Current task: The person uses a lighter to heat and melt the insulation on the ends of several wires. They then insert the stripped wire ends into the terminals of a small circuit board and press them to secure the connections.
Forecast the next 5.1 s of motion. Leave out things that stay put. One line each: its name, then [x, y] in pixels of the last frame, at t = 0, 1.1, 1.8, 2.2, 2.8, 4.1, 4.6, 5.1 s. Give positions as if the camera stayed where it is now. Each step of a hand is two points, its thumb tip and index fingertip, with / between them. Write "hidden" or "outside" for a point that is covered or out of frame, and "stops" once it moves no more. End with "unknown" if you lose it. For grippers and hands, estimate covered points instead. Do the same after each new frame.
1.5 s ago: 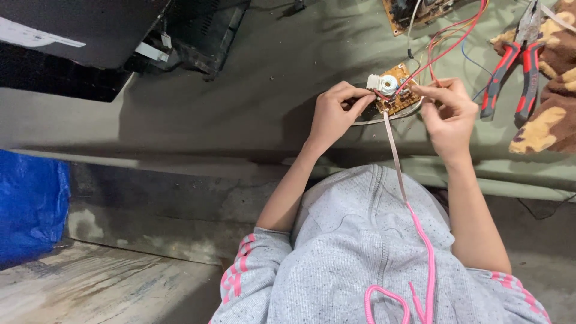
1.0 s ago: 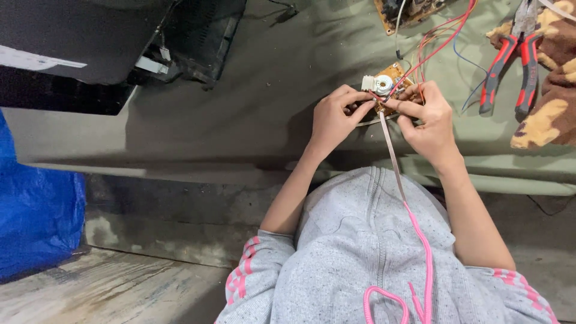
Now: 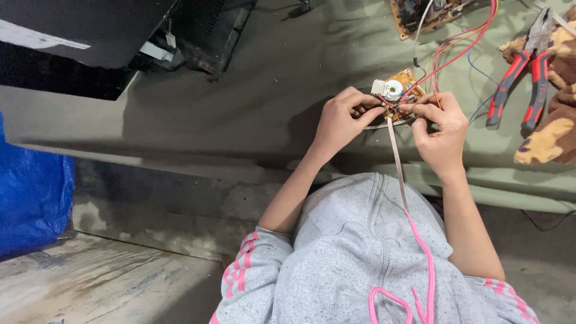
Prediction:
right hand: [421, 117]/[402, 105] [410, 120]/[394, 109] [416, 122]/[405, 106] [410, 125]/[398, 106] [414, 123]/[405, 105] [407, 131]/[398, 114] stops

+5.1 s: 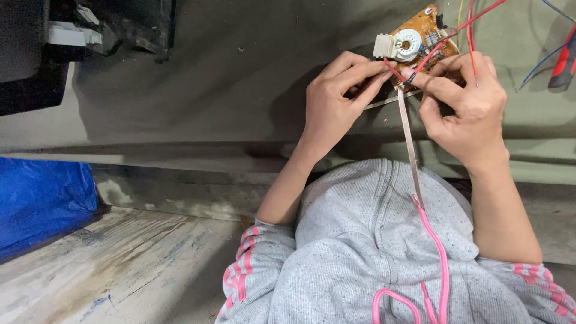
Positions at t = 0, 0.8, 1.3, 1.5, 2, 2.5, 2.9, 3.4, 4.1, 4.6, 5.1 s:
right hand: [428, 96]/[415, 75] [425, 90]/[429, 76] [429, 90]/[430, 78] [429, 92]/[435, 84] [417, 87]/[431, 82] [420, 89]/[428, 82] [422, 89]/[428, 81] [418, 94]/[420, 79] [420, 94]/[418, 84] [444, 85]/[444, 75] [440, 84]/[447, 73]

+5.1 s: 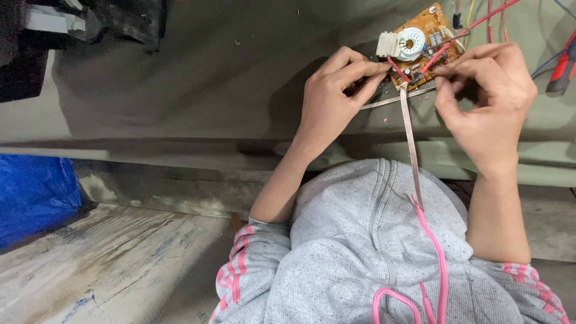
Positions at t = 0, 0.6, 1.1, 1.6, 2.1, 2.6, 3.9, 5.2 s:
left hand: [380, 77]/[386, 66] [381, 77]/[385, 68] [379, 77]/[384, 68] [381, 76]/[385, 67] [380, 76]/[384, 66] [380, 76]/[384, 66] [408, 80]/[398, 66] [382, 75]/[382, 64]
right hand: [441, 80]/[449, 68] [459, 71]/[466, 67] [448, 69]/[454, 64] [453, 66]/[459, 67] [455, 67]/[464, 69] [443, 73]/[453, 75] [477, 75]/[490, 47] [457, 75]/[456, 62]

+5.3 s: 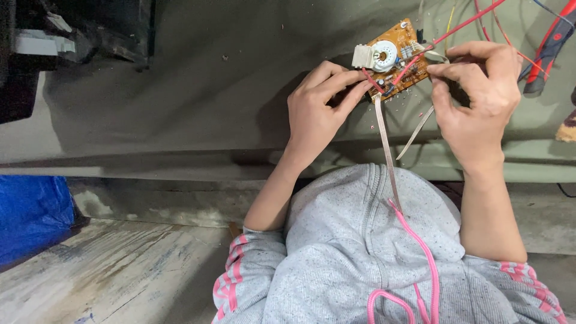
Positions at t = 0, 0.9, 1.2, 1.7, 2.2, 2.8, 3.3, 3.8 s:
right hand: [435, 83]/[434, 70] [434, 81]/[430, 69] [437, 80]/[432, 71] [432, 76]/[435, 66] [432, 76]/[432, 68] [422, 77]/[430, 68] [416, 89]/[424, 78] [398, 95]/[402, 82]

